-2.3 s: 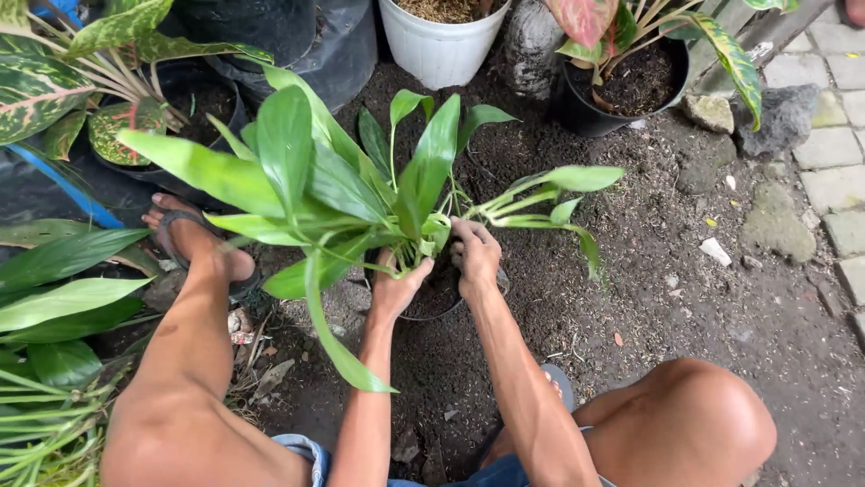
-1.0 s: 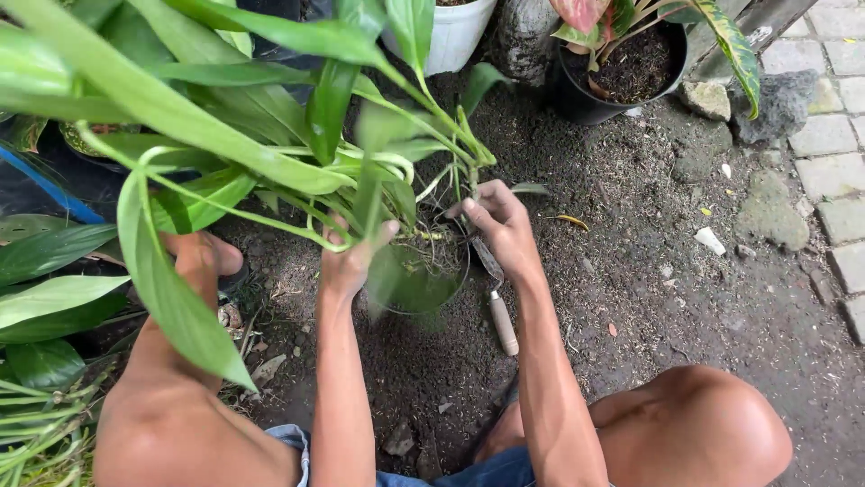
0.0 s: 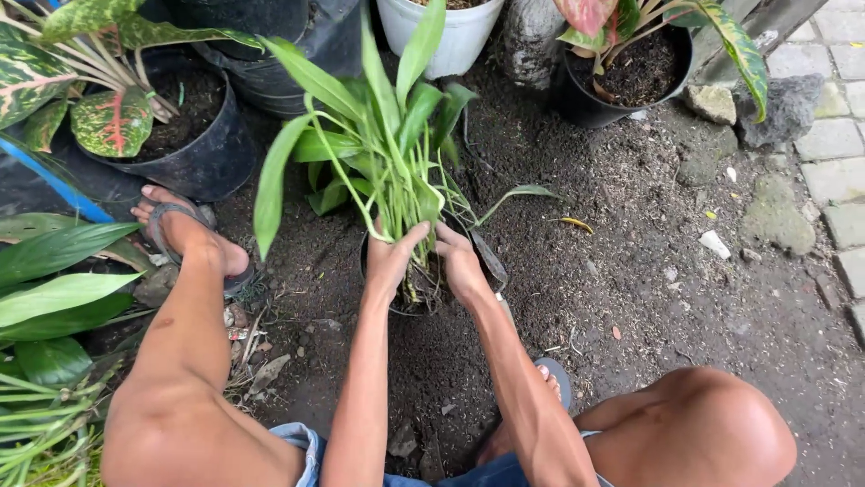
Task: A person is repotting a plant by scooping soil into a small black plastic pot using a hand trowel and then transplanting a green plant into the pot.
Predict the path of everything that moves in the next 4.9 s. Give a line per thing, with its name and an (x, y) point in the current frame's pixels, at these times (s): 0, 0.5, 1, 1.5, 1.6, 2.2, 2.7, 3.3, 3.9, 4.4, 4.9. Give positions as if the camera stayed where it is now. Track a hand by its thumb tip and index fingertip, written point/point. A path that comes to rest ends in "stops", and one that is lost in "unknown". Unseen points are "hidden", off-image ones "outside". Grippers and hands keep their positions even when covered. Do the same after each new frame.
green leafy plant bunch: (385, 156) (464, 141) (460, 130) (465, 140) (476, 141) (519, 149) (569, 127) (481, 123) (532, 146) (527, 136) (514, 139)
left hand: (439, 222)/(403, 203) (457, 261)/(431, 173) (418, 246)/(432, 225) (395, 257)/(418, 249) (403, 257)/(421, 250) (379, 238)/(405, 226) (407, 248)/(425, 234) (407, 243)/(424, 241) (406, 236)/(414, 229) (397, 239)/(408, 229) (401, 244)/(415, 236)
right hand: (432, 251)/(426, 212) (428, 255)/(411, 231) (392, 245)/(389, 220) (382, 224)/(396, 206) (388, 214)/(405, 197) (409, 226)/(445, 194) (458, 216)/(471, 190) (429, 219)/(439, 192) (439, 207)/(462, 184) (437, 210)/(459, 181) (438, 210)/(457, 175)

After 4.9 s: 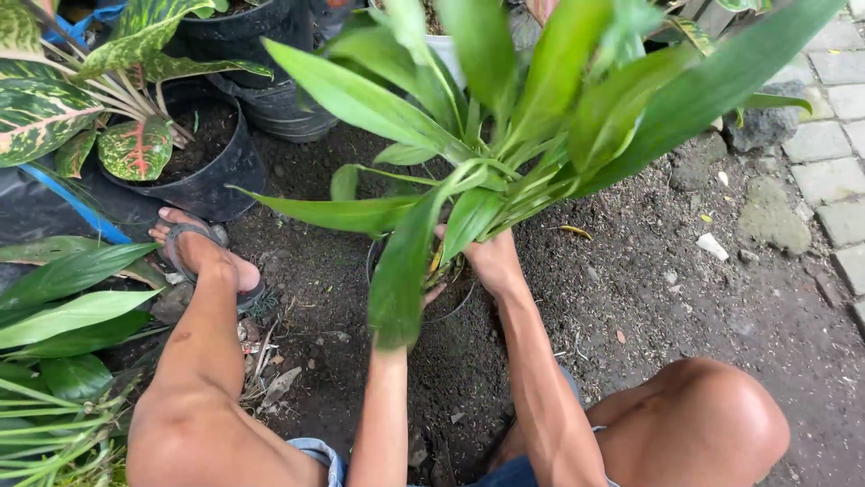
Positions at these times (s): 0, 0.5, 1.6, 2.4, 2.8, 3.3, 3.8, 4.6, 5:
green leafy plant bunch: (507, 149) (515, 148) (54, 70) outside outside outside outside outside outside
left hand: (402, 252)/(416, 244) (390, 242)/(417, 233) (95, 162)/(134, 104) outside outside outside outside outside outside
right hand: (433, 217)/(451, 184) (433, 219)/(446, 180) (161, 104)/(114, 38) outside outside outside outside outside outside

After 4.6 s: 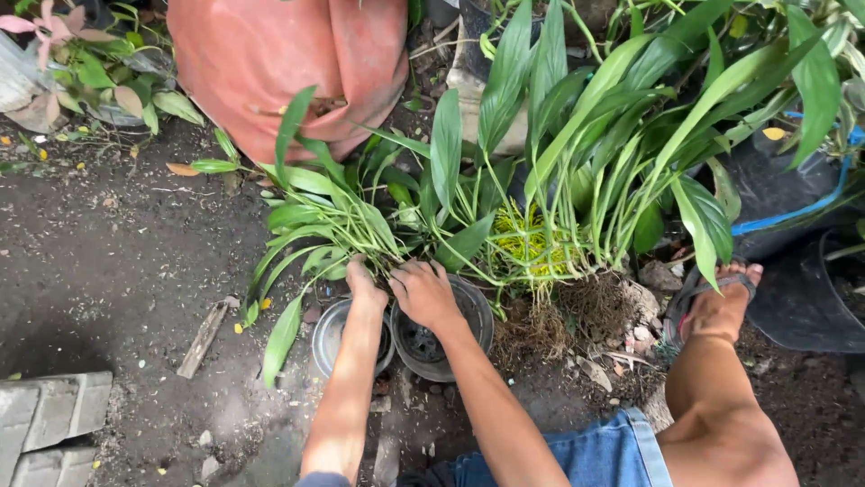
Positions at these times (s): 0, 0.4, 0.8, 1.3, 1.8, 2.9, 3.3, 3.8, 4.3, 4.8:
green leafy plant bunch: (331, 216) (492, 216) hidden hidden hidden hidden hidden hidden hidden hidden
left hand: (360, 244)/(356, 261) (630, 270)/(610, 236) outside outside outside outside outside outside outside outside
right hand: (397, 283)/(395, 277) (680, 304)/(657, 280) outside outside outside outside outside outside outside outside

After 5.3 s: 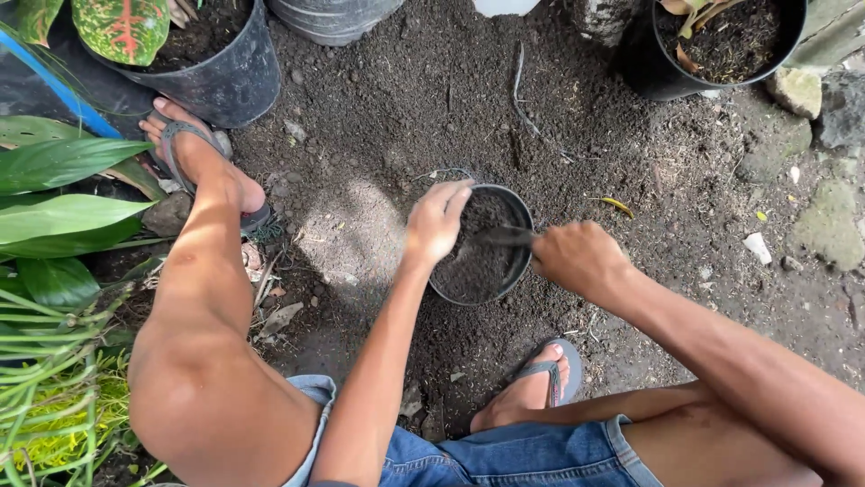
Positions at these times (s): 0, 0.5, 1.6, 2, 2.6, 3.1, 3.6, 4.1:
small black plastic pot: (477, 243) (465, 234) (453, 229) (460, 236) (472, 243) (456, 229) (465, 239) (462, 242)
metal hand trowel: (515, 237) (524, 266) (491, 274) (528, 216) (491, 224) (499, 286) (514, 275) (480, 296)
left hand: (463, 186)/(470, 182) (447, 181)/(457, 175) (423, 180)/(437, 172) (433, 184)/(448, 178) (452, 193)/(465, 186) (425, 181)/(437, 171) (440, 189)/(452, 180) (434, 189)/(447, 180)
right hand: (540, 260)/(560, 250) (567, 296)/(600, 282) (547, 297)/(551, 292) (561, 257)/(587, 255) (539, 244)/(534, 235) (561, 314)/(559, 293) (564, 292)/(575, 280) (516, 293)/(530, 299)

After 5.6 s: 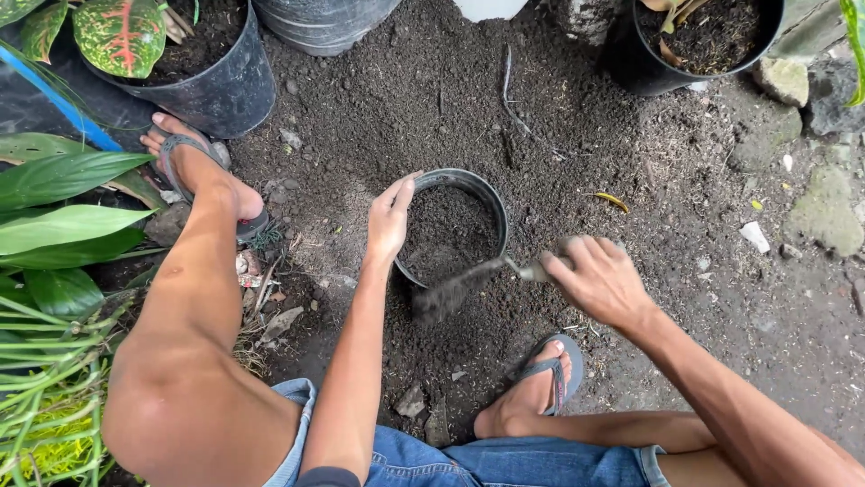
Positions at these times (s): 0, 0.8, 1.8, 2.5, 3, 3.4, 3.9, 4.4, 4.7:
small black plastic pot: (449, 230) (461, 239) (449, 226) (457, 221) (456, 215) (452, 225) (460, 228) (467, 226) (478, 241)
metal hand trowel: (496, 266) (497, 213) (496, 241) (480, 228) (461, 241) (487, 217) (493, 196) (492, 243) (483, 254)
left hand: (410, 184)/(422, 175) (433, 192)/(444, 181) (414, 185)/(425, 174) (416, 167)/(419, 162) (414, 172)/(421, 162) (404, 185)/(415, 170) (415, 189)/(425, 175) (432, 193)/(440, 175) (446, 205)/(454, 187)
right hand: (557, 268)/(548, 252) (530, 232)/(517, 218) (546, 256)/(537, 235) (507, 242)/(507, 229) (471, 255)/(475, 258) (522, 223)/(527, 222) (530, 230)/(520, 207) (509, 275)/(511, 261) (493, 279)/(494, 266)

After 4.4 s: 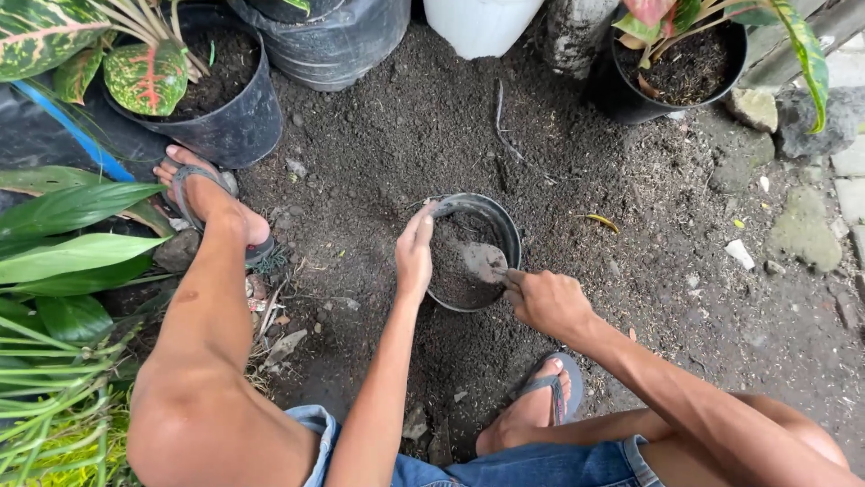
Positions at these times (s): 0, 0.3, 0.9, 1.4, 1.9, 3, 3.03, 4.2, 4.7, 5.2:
small black plastic pot: (468, 252) (478, 265) (460, 256) (475, 257) (478, 259) (486, 272) (482, 266) (457, 255) (483, 265) (466, 261)
metal hand trowel: (492, 266) (484, 277) (514, 210) (489, 223) (516, 239) (510, 292) (508, 287) (531, 197) (491, 253) (497, 289)
left hand: (433, 223)/(440, 206) (446, 233)/(453, 216) (412, 224)/(419, 209) (441, 226)/(444, 211) (441, 229)/(447, 214) (463, 226)/(473, 216) (456, 224)/(466, 213) (411, 222)/(418, 209) (449, 235)/(455, 219) (425, 232)/(432, 218)
right hand: (510, 296)/(511, 283) (495, 300)/(495, 288) (555, 225)/(551, 221) (535, 254)/(520, 238) (544, 261)/(554, 259) (519, 316)/(517, 302) (519, 313)/(517, 299) (558, 225)/(567, 216) (523, 276)/(515, 260) (545, 305)/(540, 304)

